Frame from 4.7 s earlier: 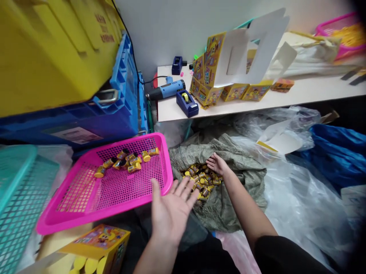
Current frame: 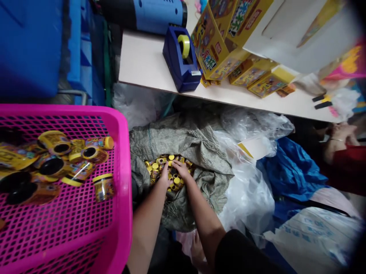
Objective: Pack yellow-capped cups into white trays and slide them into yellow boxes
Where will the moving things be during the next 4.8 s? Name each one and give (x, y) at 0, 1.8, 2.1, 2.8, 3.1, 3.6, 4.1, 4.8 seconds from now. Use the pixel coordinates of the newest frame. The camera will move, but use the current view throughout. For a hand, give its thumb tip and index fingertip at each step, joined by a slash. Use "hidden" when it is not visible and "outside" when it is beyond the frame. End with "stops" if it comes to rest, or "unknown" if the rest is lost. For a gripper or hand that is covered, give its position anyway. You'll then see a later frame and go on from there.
handful of yellow-capped cups: (173, 174) (65, 158) (65, 158) hidden hidden hidden hidden hidden
right hand: (171, 163)/(172, 162) outside outside unknown

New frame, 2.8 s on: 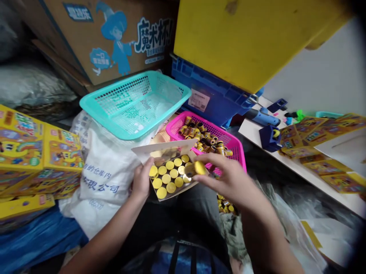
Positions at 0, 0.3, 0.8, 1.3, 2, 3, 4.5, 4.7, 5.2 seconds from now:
open yellow box with white interior: (170, 170) (166, 169) (165, 169) (164, 169) (162, 168) (160, 170) (154, 170) (161, 168) (160, 170)
yellow-capped cup: (200, 168) (165, 164) (160, 166) (163, 166) hidden hidden hidden hidden hidden
yellow-capped cup: hidden hidden hidden hidden hidden (203, 140) (157, 159) hidden hidden
left hand: (154, 157)/(159, 161) (151, 157)/(157, 160) (151, 155)/(157, 159) (150, 155)/(157, 158) (150, 154)/(157, 158) (152, 163)/(147, 156) stops
right hand: (194, 173)/(192, 159) (162, 172)/(163, 160) (160, 173)/(164, 164) (162, 170)/(161, 161) (167, 173)/(166, 162) (202, 145)/(200, 134) (164, 166)/(163, 159) (191, 132)/(192, 135) (194, 130)/(193, 124)

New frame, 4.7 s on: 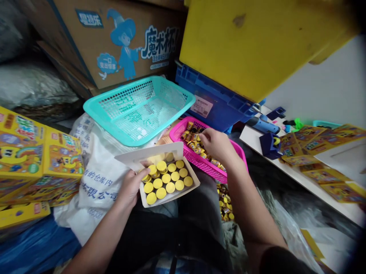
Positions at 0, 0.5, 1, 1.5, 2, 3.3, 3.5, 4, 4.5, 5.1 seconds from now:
yellow-capped cup: hidden (200, 133) (205, 160) (179, 165) (172, 164) hidden hidden hidden hidden hidden
yellow-capped cup: hidden hidden hidden hidden hidden (206, 157) (193, 163) (181, 164) hidden hidden
right hand: (196, 139)/(197, 142) (199, 136)/(197, 131) (201, 175)/(198, 148) (178, 170)/(175, 160) (172, 168)/(174, 167) (209, 166)/(198, 148) (196, 171)/(189, 156) (183, 168)/(182, 159) (199, 153)/(199, 148) (180, 182)/(177, 170)

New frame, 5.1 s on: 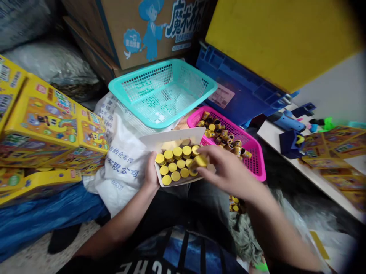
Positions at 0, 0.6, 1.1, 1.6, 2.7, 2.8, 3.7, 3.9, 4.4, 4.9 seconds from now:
yellow-capped cup: hidden hidden (220, 132) (171, 164) hidden hidden hidden hidden hidden hidden
yellow-capped cup: hidden hidden hidden hidden hidden hidden hidden (213, 127) (190, 159) hidden
left hand: (157, 151)/(166, 151) (162, 160)/(160, 150) (166, 166)/(164, 153) (164, 167)/(160, 154) (166, 162)/(162, 151) (167, 161)/(162, 150) (170, 162)/(164, 151) (169, 162)/(164, 152) (170, 162)/(164, 153) (167, 159)/(161, 153)
right hand: (199, 166)/(196, 155) (216, 138)/(213, 137) (218, 138)/(214, 129) (174, 172)/(174, 164) (218, 145)/(217, 143) (219, 143)/(217, 137) (210, 135)/(203, 133) (209, 133)/(210, 127) (191, 170)/(187, 159) (219, 145)/(212, 144)

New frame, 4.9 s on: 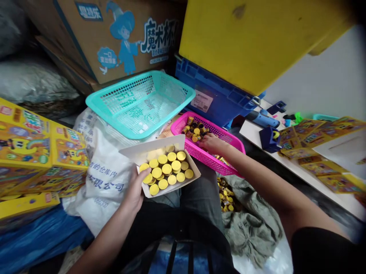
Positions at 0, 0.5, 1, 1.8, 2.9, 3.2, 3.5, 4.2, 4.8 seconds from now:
yellow-capped cup: hidden (197, 157) (186, 163) hidden hidden hidden hidden hidden hidden
yellow-capped cup: hidden hidden hidden hidden (199, 136) (171, 181) hidden hidden hidden
yellow-capped cup: hidden hidden hidden hidden hidden hidden hidden (201, 127) (177, 171)
left hand: (153, 167)/(147, 161) (165, 180)/(171, 172) (175, 177)/(179, 165) (147, 170)/(146, 158) (156, 183)/(148, 162) (156, 182)/(148, 162) (160, 179)/(147, 162) stops
right hand: (205, 147)/(199, 146) (199, 161)/(192, 152) (188, 161)/(185, 152) (193, 180)/(185, 169) (198, 141)/(195, 135) (173, 188)/(166, 180) (185, 149)/(182, 144) (199, 131)/(197, 125) (177, 168)/(174, 160)

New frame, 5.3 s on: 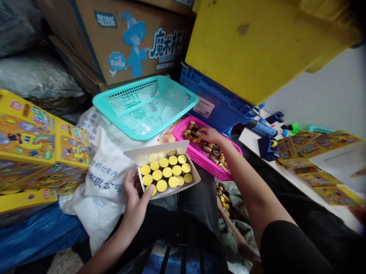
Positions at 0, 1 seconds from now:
left hand: (152, 185)/(133, 168) (180, 193)/(187, 188)

